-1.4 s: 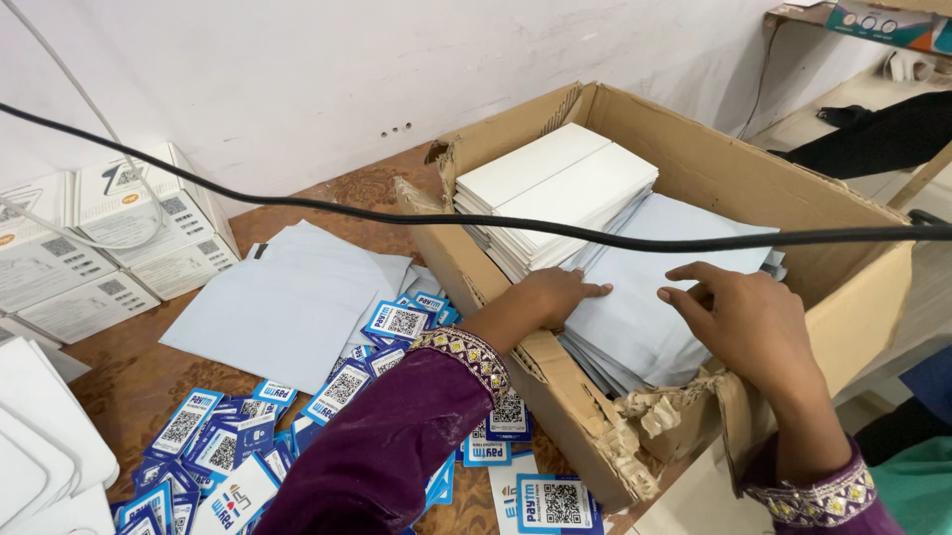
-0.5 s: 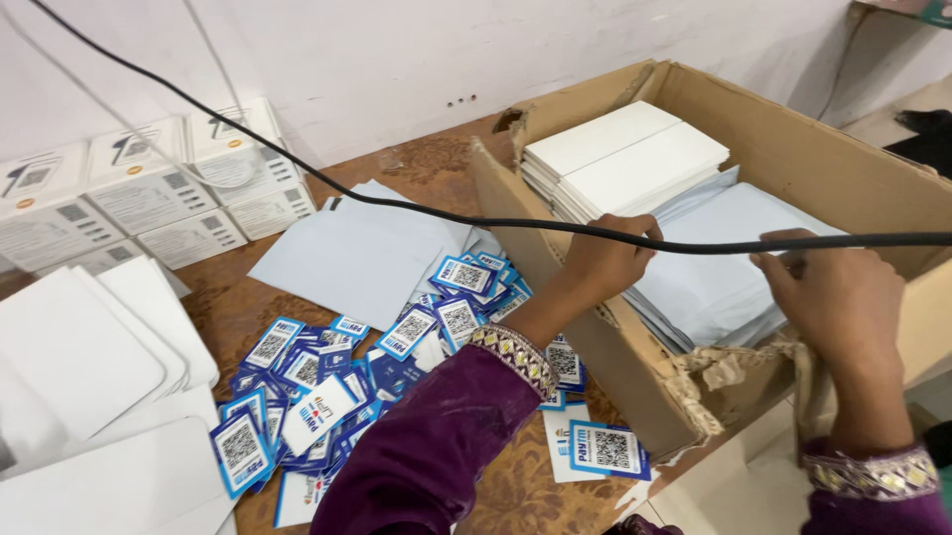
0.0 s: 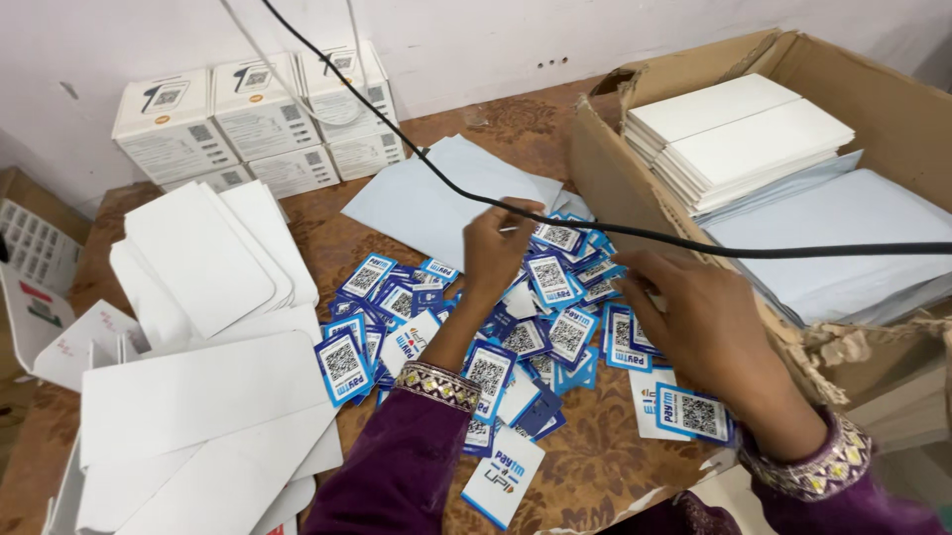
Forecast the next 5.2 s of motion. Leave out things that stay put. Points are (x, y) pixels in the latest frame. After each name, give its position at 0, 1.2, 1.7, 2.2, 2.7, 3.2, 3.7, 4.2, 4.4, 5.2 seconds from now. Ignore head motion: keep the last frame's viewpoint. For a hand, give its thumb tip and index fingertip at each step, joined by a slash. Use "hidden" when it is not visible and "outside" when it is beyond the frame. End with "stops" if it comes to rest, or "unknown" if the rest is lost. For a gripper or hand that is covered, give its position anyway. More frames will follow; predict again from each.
stack of grey mailer envelopes: (442, 201) (442, 201) (439, 193) (443, 196) (434, 233) stops
left hand: (531, 218)/(538, 205) (414, 236)/(400, 228) (412, 236)/(397, 227) (407, 231)/(390, 227) (393, 238)/(381, 228) (401, 249)/(393, 230) (403, 252)/(393, 233) (401, 254)/(392, 234) (402, 253)/(392, 233) (391, 248)/(386, 235)
right hand: (622, 285)/(620, 262) (494, 221)/(516, 182) (508, 196)/(516, 190) (489, 213)/(488, 195) (515, 175)/(500, 196) (521, 209)/(546, 180) (547, 195)/(569, 184) (557, 197)/(571, 194) (563, 191)/(571, 191) (522, 154)/(520, 148)

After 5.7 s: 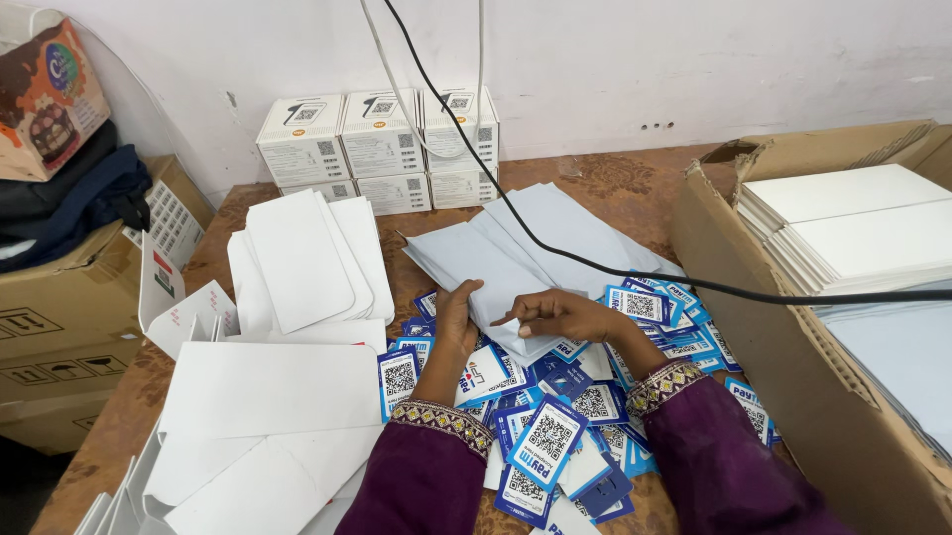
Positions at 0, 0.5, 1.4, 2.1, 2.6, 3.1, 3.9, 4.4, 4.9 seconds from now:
right hand: (518, 332)/(519, 334) (564, 296)/(582, 261) (547, 288)/(541, 272) (622, 267)/(643, 254) (624, 252)/(642, 241) (621, 241)/(641, 226) (551, 304)/(535, 293) (611, 282)/(644, 267) (664, 274)/(687, 250)

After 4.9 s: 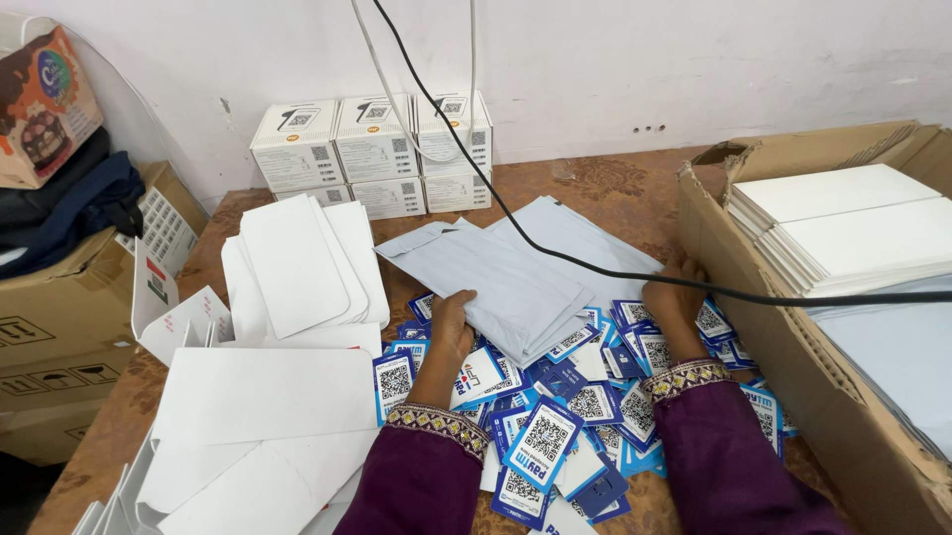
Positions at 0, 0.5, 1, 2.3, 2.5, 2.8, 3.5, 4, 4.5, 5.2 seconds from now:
stack of grey mailer envelopes: (491, 285) (490, 284) (487, 282) (486, 283) (487, 266) (528, 198) (551, 244) (743, 300) outside outside
left hand: (474, 291)/(465, 278) (471, 290)/(463, 279) (464, 287)/(460, 277) (471, 289)/(456, 276) (471, 274)/(455, 262) (509, 245)/(497, 226) (542, 309)/(516, 276) (752, 319)/(729, 291) outside/(935, 276) (884, 441)/outside
right hand: (656, 275)/(678, 251) (672, 267)/(678, 269) (628, 256)/(646, 240) (545, 298)/(536, 285) (555, 272)/(564, 244) (560, 278)/(568, 228) (588, 297)/(617, 250) (869, 360)/(908, 297) outside outside

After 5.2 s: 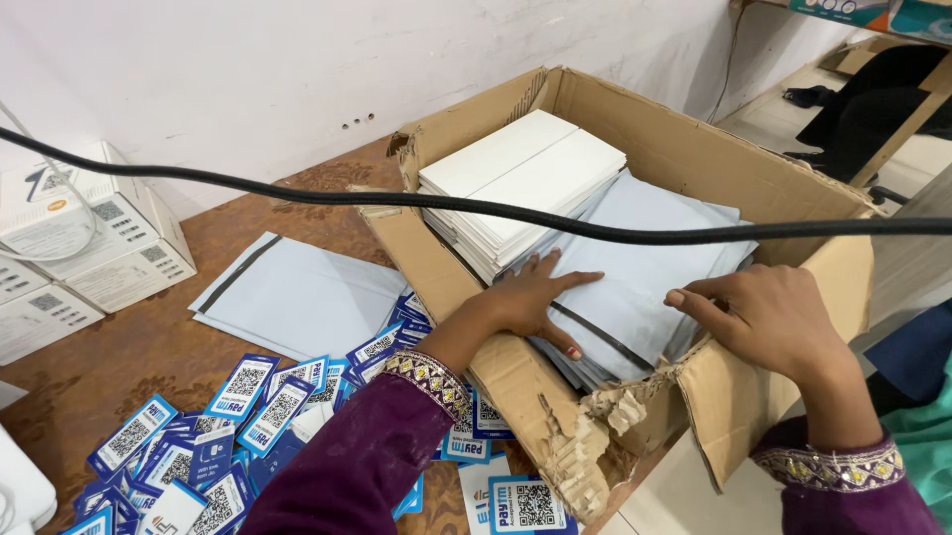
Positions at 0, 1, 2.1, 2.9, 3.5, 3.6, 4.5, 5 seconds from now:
stack of grey mailer envelopes: (640, 275) (607, 258) stops
stack of grey mailer envelopes: (300, 297) (300, 297) (300, 297) (247, 323) (211, 335) (188, 345) (149, 441) (151, 442)
left hand: (572, 365)/(600, 276) (563, 346)/(561, 326) (266, 380)/(269, 373) (268, 379)/(259, 362) (230, 372)/(225, 354) (230, 372)/(228, 356) (226, 395)/(188, 377) (226, 396)/(188, 378)
right hand: (678, 295)/(692, 302) (744, 323)/(711, 322) (320, 296)/(329, 283) (377, 282)/(391, 276) (365, 272)/(369, 265) (358, 267)/(361, 262) (374, 292)/(388, 263) (386, 278)/(393, 272)

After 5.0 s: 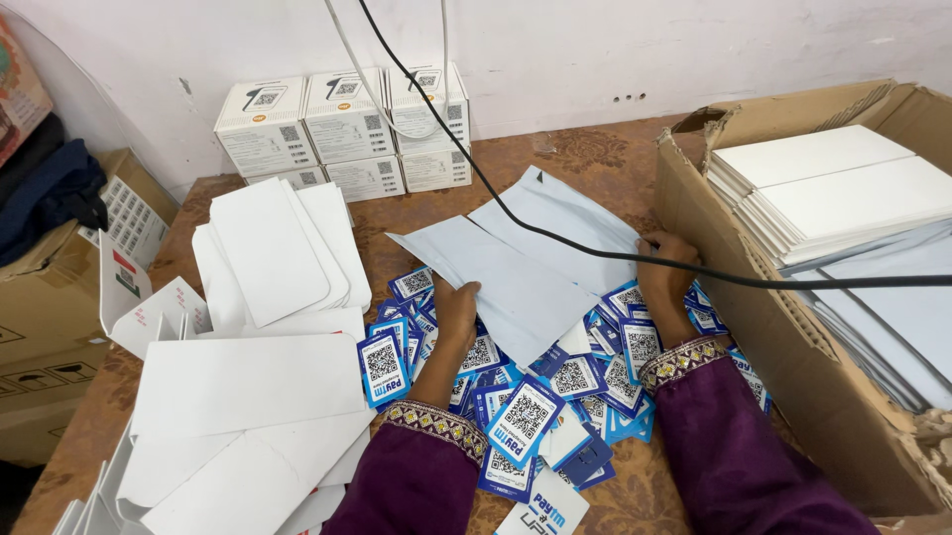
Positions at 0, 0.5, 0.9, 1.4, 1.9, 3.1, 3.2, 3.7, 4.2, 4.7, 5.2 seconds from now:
stack of grey mailer envelopes: (503, 282) (502, 279) (509, 272) (488, 276) (501, 280) (502, 277) (502, 275) (511, 268) (489, 276) (495, 267) (534, 192)
left hand: (478, 285)/(450, 260) (474, 284)/(450, 260) (473, 284)/(457, 261) (460, 259)/(443, 255) (476, 289)/(456, 261) (475, 289)/(454, 264) (475, 289)/(453, 263) (473, 283)/(456, 262) (482, 271)/(455, 256) (488, 279)/(456, 253) (504, 242)/(488, 213)
right hand: (638, 243)/(644, 240) (623, 242)/(638, 232) (627, 215)/(632, 213) (524, 301)/(518, 297) (592, 256)/(599, 249) (628, 254)/(637, 247) (629, 249)/(639, 245) (616, 224)/(616, 220) (539, 311)/(519, 293) (549, 268)/(562, 248) (553, 253)/(553, 232)

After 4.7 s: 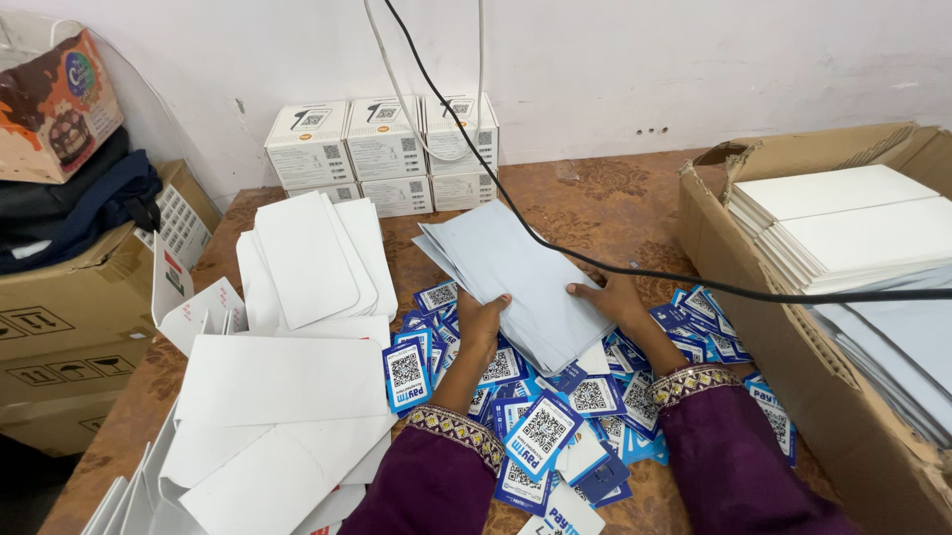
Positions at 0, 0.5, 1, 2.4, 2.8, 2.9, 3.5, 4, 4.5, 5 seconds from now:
stack of grey mailer envelopes: (516, 285) (557, 214) (541, 229) outside outside outside outside outside stops
left hand: (509, 297)/(479, 271) (528, 261)/(514, 233) (521, 305)/(506, 278) (860, 315)/(881, 285) (899, 369)/(884, 303) (923, 429)/(939, 341) (856, 402)/(948, 382) (874, 398)/outside (895, 390)/(881, 377) (717, 515)/(735, 474)
right hand: (568, 289)/(581, 270) (574, 273)/(574, 254) (557, 316)/(560, 281) outside outside outside outside outside outside (879, 428)/(889, 429)

